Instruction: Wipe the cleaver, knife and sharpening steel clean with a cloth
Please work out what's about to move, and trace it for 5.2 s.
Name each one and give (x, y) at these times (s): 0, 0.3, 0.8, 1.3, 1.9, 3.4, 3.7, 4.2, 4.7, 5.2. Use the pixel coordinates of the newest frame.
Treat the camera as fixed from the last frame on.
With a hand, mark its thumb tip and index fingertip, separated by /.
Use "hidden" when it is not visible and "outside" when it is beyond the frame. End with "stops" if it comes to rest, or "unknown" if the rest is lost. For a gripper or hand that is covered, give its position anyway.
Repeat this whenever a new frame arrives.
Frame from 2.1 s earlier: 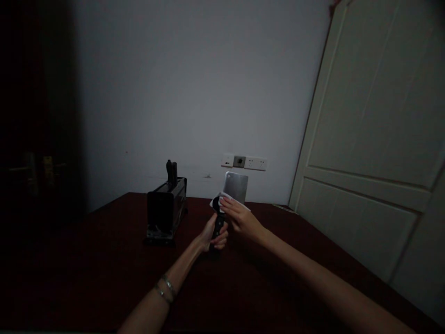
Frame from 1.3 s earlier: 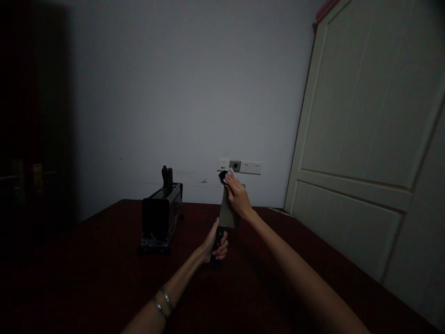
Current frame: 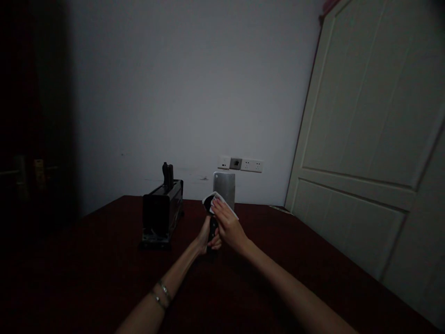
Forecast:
steel cleaver with hole in blade: (222, 196) (223, 206) (220, 205) (220, 209) (222, 206) (229, 200) (228, 198) (230, 197) (230, 209) (224, 204)
white and black cloth: (213, 202) (232, 175) (220, 201) (223, 194) (222, 202) (221, 207) (220, 207) (219, 202) (256, 211) (247, 234)
left hand: (212, 213)/(216, 235) (214, 212)/(216, 236) (211, 210)/(214, 233) (212, 211)/(215, 233) (214, 211)/(216, 233) (227, 234)/(222, 236) (226, 233)/(222, 235) (225, 232)/(221, 235) (218, 216)/(223, 235) (217, 215)/(222, 228)
right hand: (219, 214)/(211, 202) (233, 187)/(227, 177) (228, 216)/(219, 204) (230, 207)/(220, 197) (233, 217)/(221, 208) (222, 219)/(220, 216) (221, 218)/(218, 216) (219, 211)/(216, 209) (257, 207)/(258, 202) (248, 224)/(249, 222)

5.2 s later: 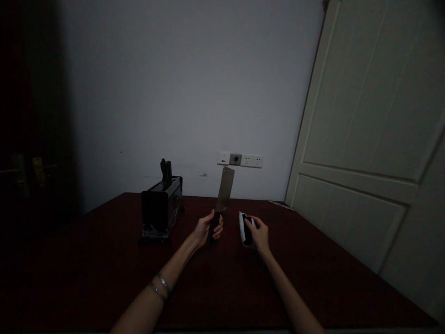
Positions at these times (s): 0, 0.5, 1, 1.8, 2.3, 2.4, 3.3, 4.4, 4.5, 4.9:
white and black cloth: (246, 229) (243, 233) (243, 231) (223, 203) (222, 203) (223, 203) (221, 210) (239, 238) (239, 238) (248, 237)
left hand: (215, 210)/(220, 223) (222, 215)/(220, 222) (225, 217)/(220, 222) (224, 218)/(223, 221) (225, 219)/(223, 223) (225, 219)/(223, 222) (225, 223)/(226, 224) (222, 215)/(220, 219) (223, 215)/(221, 219) (226, 215)/(225, 219)
right hand: (247, 219)/(248, 217) (243, 222)/(243, 220) (244, 221)/(243, 219) (228, 209)/(221, 206) (223, 211)/(220, 209) (225, 212)/(221, 210) (222, 214)/(220, 213) (239, 236)/(236, 236) (238, 235)/(235, 229) (225, 235)/(223, 236)

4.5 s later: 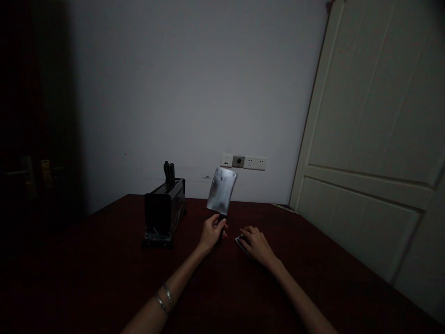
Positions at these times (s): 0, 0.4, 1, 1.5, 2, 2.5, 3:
steel cleaver with hole in blade: (220, 197) (222, 199) (226, 201) (226, 201) (238, 196) (238, 198) (229, 157)
white and black cloth: (243, 243) (253, 242) stops
left hand: (227, 219)/(224, 222) (229, 219)/(228, 222) (232, 220)/(232, 223) (230, 216)/(236, 221) (235, 214)/(248, 205) (247, 210)/(253, 213) (233, 160)/(235, 155)
right hand: (242, 239)/(239, 233) (228, 239)/(226, 240) (220, 236)/(218, 232) (228, 234)/(225, 231) (244, 223)/(244, 230) (246, 220)/(246, 228) (263, 194)/(256, 199)

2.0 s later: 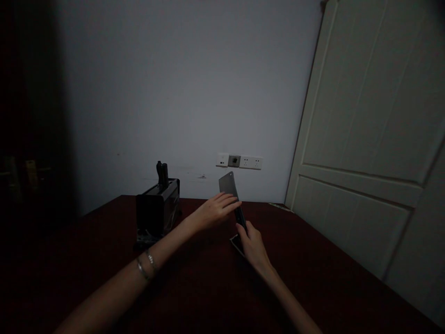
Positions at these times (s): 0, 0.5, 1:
steel cleaver with hole in blade: (232, 197) (231, 199) (221, 158)
left hand: (229, 215)/(241, 206) (240, 211)/(247, 214) (225, 161)/(227, 156)
right hand: (238, 224)/(237, 231) (239, 222)/(239, 230) (255, 195)/(250, 200)

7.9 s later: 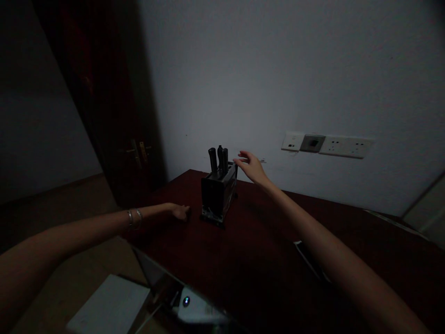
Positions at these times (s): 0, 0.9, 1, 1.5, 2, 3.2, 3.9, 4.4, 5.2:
broad kitchen knife with black handle: (225, 160) (225, 160) (225, 160) (225, 158) (224, 152) (292, 184) (300, 212) (301, 211) (288, 207)
left hand: (189, 220)/(192, 208) (191, 224)/(190, 209) (191, 223)/(190, 209) (191, 223)/(190, 209) (191, 223)/(190, 209) (216, 247)/(209, 247) (291, 199)/(308, 220) (299, 205)/(300, 220) (279, 203)/(282, 221)
right hand: (234, 160)/(238, 152) (222, 167)/(225, 162) (222, 167)/(225, 162) (222, 163)/(224, 160) (222, 138)/(227, 134) (293, 159)/(296, 153) (310, 213)/(301, 203) (304, 238)/(288, 227) (323, 248)/(317, 237)

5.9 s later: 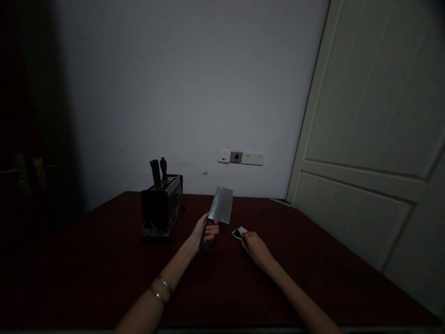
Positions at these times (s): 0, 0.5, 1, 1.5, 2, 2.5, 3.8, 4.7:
white and black cloth: (240, 234) (251, 192) (220, 185) (218, 189) (213, 204) (211, 194) (218, 188) (222, 188)
left hand: (212, 213)/(213, 222) (212, 214)/(209, 226) (212, 213)/(210, 228) (212, 214)/(213, 232) stops
right hand: (244, 241)/(241, 240) (259, 186)/(260, 187) (222, 192)/(217, 183) (224, 196)/(216, 188) (219, 210)/(208, 203) (219, 198)/(210, 189) (225, 195)/(215, 185) (229, 193)/(221, 183)

